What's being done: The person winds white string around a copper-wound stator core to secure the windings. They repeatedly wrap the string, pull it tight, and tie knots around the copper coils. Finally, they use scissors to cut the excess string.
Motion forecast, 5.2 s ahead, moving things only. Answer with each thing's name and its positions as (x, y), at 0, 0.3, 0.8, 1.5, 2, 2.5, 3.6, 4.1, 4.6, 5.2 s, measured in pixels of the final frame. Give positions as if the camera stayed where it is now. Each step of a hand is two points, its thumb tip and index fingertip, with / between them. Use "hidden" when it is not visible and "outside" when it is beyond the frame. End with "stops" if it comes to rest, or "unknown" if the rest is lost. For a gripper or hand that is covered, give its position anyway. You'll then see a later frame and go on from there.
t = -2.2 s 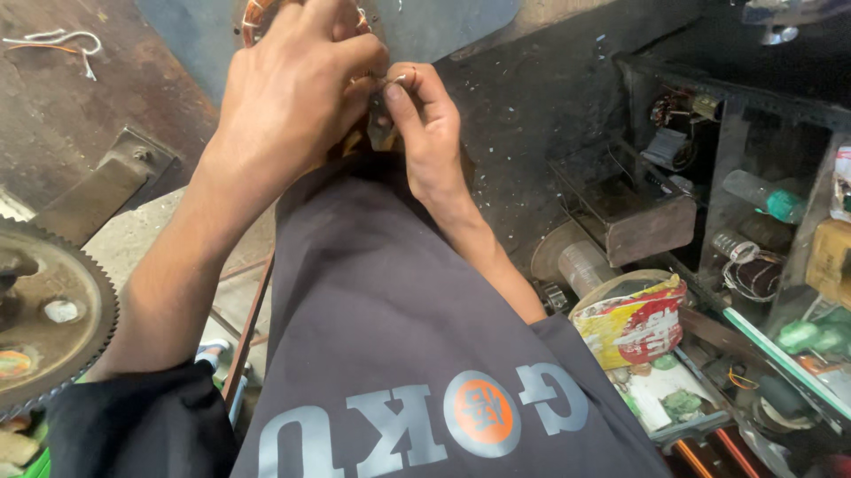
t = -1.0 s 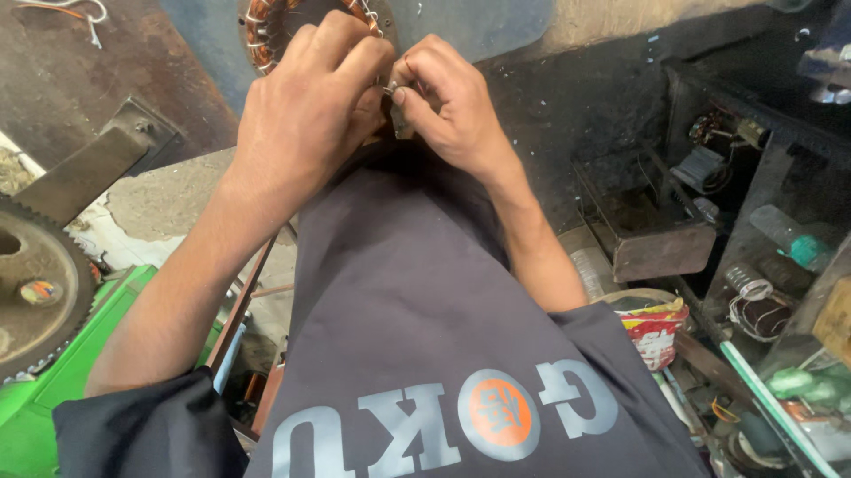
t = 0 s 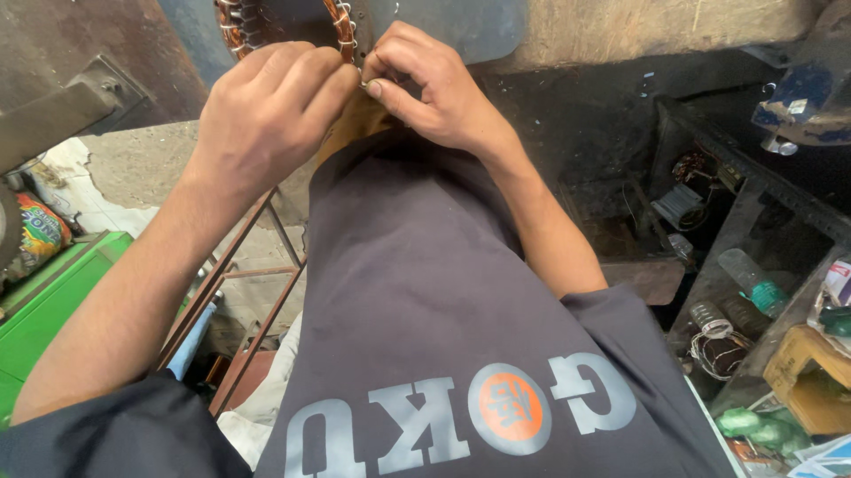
white string: (363, 84) (363, 85) (363, 86) (358, 82) (354, 80) (353, 81) (292, 67) (308, 70) (321, 61) (337, 53)
left hand: (347, 83)/(347, 65) (361, 81)/(353, 66) (360, 47)/(365, 29) (381, 49)/(358, 67) unknown
right hand: (331, 72)/(339, 59) (321, 68)/(319, 45) (318, 65)/(319, 55) (347, 77)/(335, 51) (347, 79)/(349, 68) (346, 79)/(348, 65) outside unknown

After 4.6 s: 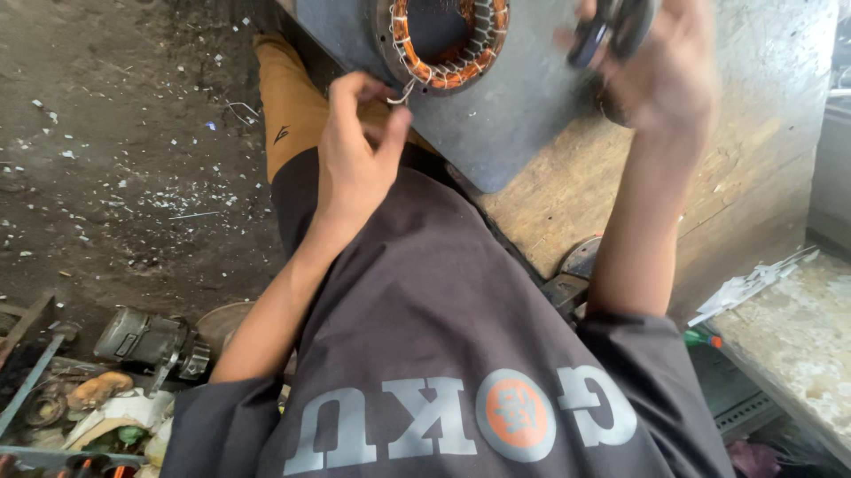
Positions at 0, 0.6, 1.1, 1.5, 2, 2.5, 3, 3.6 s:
large black-handled scissors: (612, 27) (545, 168) (500, 189) (463, 145) (449, 147) (449, 163) (511, 199) (504, 184)
white string: (402, 96) (404, 99) (413, 97) (410, 95) (400, 79) (396, 95) (404, 96) (389, 87)
left hand: (411, 100)/(381, 76) (399, 107)/(387, 83) (426, 105)/(414, 108) (408, 109)/(390, 115) (428, 106)/(421, 75) (386, 75)/(357, 61) (408, 106)/(362, 55) (371, 109)/(377, 102)
right hand: outside (555, 260)/(522, 204) (526, 266)/(495, 188) (501, 225)/(454, 151) (479, 221)/(434, 147) (498, 244)/(446, 164) (553, 264)/(503, 199) (542, 262)/(490, 189)

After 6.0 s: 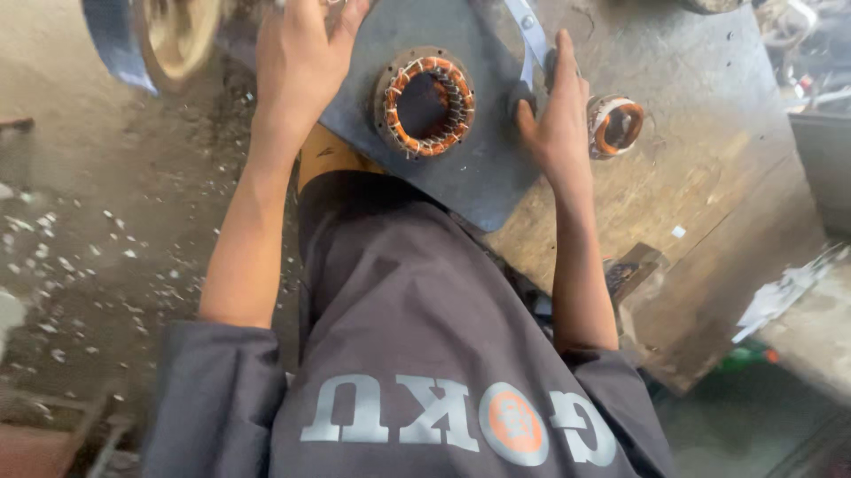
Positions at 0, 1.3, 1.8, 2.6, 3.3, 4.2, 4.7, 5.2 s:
copper-wound stator core: (424, 104) (424, 104) (424, 104) (424, 104) (424, 104) (421, 111) (460, 118) (600, 71)
large black-handled scissors: (535, 46) (545, 32) stops
left hand: outside (318, 65)/(337, 98) (381, 142)/(384, 169) (391, 164)/(404, 145) (428, 103)/(433, 33) (415, 100)/(412, 55) (467, 113)/(478, 73) unknown
right hand: (513, 106)/(558, 28) outside (382, 189)/(384, 151) (401, 170)/(418, 148) (458, 130)/(490, 110) (443, 87)/(466, 59) (405, 154)/(514, 78) (659, 141)/(611, 14)

